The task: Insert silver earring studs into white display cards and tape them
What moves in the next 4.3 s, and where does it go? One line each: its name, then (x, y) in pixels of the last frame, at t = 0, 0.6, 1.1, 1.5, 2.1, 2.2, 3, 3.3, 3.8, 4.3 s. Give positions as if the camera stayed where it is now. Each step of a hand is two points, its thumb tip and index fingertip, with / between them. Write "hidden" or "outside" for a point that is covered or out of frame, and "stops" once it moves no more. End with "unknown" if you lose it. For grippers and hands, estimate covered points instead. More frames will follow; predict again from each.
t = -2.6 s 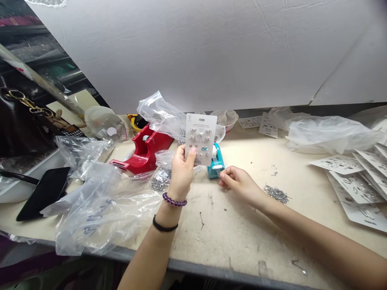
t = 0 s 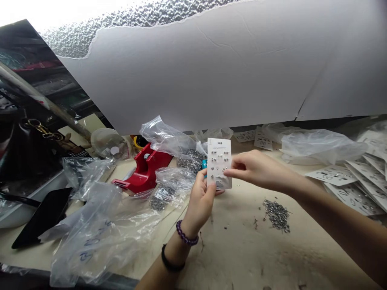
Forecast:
white earring display card: (220, 164) (221, 169) (221, 169) (219, 173) (223, 170) (223, 170) (231, 168) (370, 151) hidden hidden
left hand: (217, 179)/(214, 169) (220, 178)/(217, 175) (223, 182)/(217, 178) (227, 185)/(218, 173) (218, 178)/(218, 176) (219, 179)/(218, 178) (228, 184)/(223, 176) (239, 197)/(237, 182) (247, 205)/(250, 199) (244, 207)/(252, 207)
right hand: (225, 173)/(240, 177) (229, 190)/(237, 201) (229, 192)/(238, 203) (229, 195)/(236, 205) (227, 192)/(226, 198) (227, 194)/(227, 200) (247, 194)/(245, 199) outside unknown

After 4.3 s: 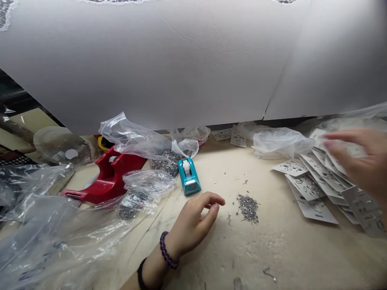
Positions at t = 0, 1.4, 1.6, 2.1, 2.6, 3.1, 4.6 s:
white earring display card with oval hoops: hidden (178, 161) (148, 188) (163, 198) (162, 198) (141, 189) (209, 182)
left hand: (216, 207)/(223, 206) (172, 182)/(175, 177) (162, 184)/(155, 179) (147, 180)/(147, 178) (147, 178)/(144, 175) (114, 174)/(114, 170) (198, 194)/(204, 177)
right hand: (297, 151)/(293, 145) (219, 159)/(213, 161) (201, 183)/(200, 188) (188, 187)/(190, 182) (188, 187)/(189, 185) (189, 192)/(189, 193) (222, 179)/(229, 160)

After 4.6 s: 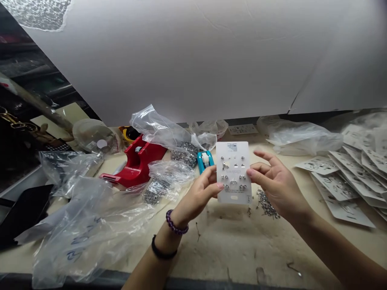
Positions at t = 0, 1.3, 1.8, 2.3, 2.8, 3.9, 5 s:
white earring display card with oval hoops: (233, 172) (232, 208) (231, 196) (231, 197) (232, 200) (235, 204) (235, 207)
left hand: (225, 182)/(228, 168) (227, 182)/(229, 181) (216, 188)/(218, 171) (215, 189)/(210, 184) (228, 197)/(224, 195) (226, 200)/(224, 205) (231, 201)/(221, 204)
right hand: (249, 169)/(253, 152) (247, 176)/(244, 178) (253, 194)/(245, 180) (246, 197)/(236, 184) (239, 199)/(229, 185) (239, 200)/(230, 187) (235, 203)/(230, 193)

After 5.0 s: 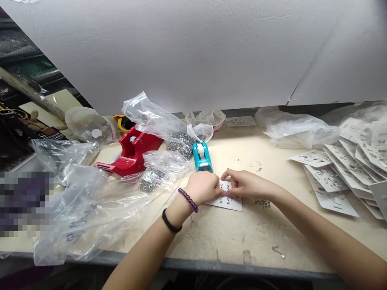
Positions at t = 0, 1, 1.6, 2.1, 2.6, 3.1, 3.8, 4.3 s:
white earring display card with oval hoops: (226, 196) (226, 196) (226, 188) (225, 150) stops
left hand: (223, 191)/(214, 193) (222, 189)/(217, 190) (218, 173)/(218, 169) (191, 159)/(196, 160) (192, 161)/(196, 159) (192, 161)/(196, 160) (196, 161)/(194, 160) (197, 161)/(198, 155)
right hand: (227, 193)/(223, 183) (229, 192)/(224, 182) (233, 186)/(232, 177) (214, 162)/(214, 160) (203, 167)/(204, 163) (205, 169)/(206, 157) (205, 161)/(207, 164) (205, 172)/(206, 172)

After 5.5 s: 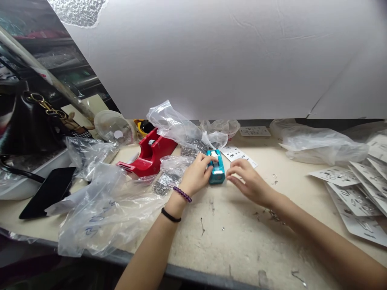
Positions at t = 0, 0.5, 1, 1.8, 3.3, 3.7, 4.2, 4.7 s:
white earring display card with oval hoops: (238, 158) (238, 158) (238, 158) (241, 158) (253, 170) (256, 170) stops
left hand: (211, 167)/(217, 161) (252, 182)/(241, 168) (272, 167)/(269, 173) (238, 155)/(236, 152) (244, 150)/(249, 150) (263, 157)/(253, 149) (263, 161)/(254, 147) (261, 157)/(251, 146)
right hand: (230, 175)/(229, 176) (267, 147)/(266, 149) (280, 166)/(276, 161) (256, 149)/(257, 153) (254, 158)/(254, 161) (258, 158)/(259, 162) (258, 157)/(260, 162) (265, 152)/(263, 151)

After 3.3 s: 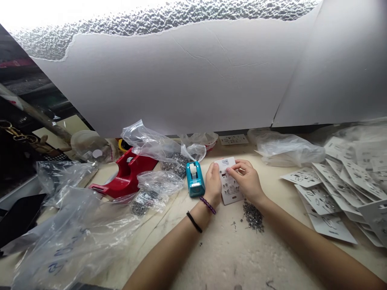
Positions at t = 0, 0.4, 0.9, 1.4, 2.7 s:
white earring display card with oval hoops: (230, 180) (232, 180) (233, 179) (232, 177) (239, 177)
left hand: (218, 162)/(223, 161) (233, 168)/(226, 160) (235, 171)/(227, 158) (232, 168)/(226, 157) (232, 171)/(227, 169)
right hand: (228, 169)/(229, 171) (231, 168)/(233, 173) (232, 168)/(234, 172) (237, 162)/(237, 161) (242, 167)/(232, 159)

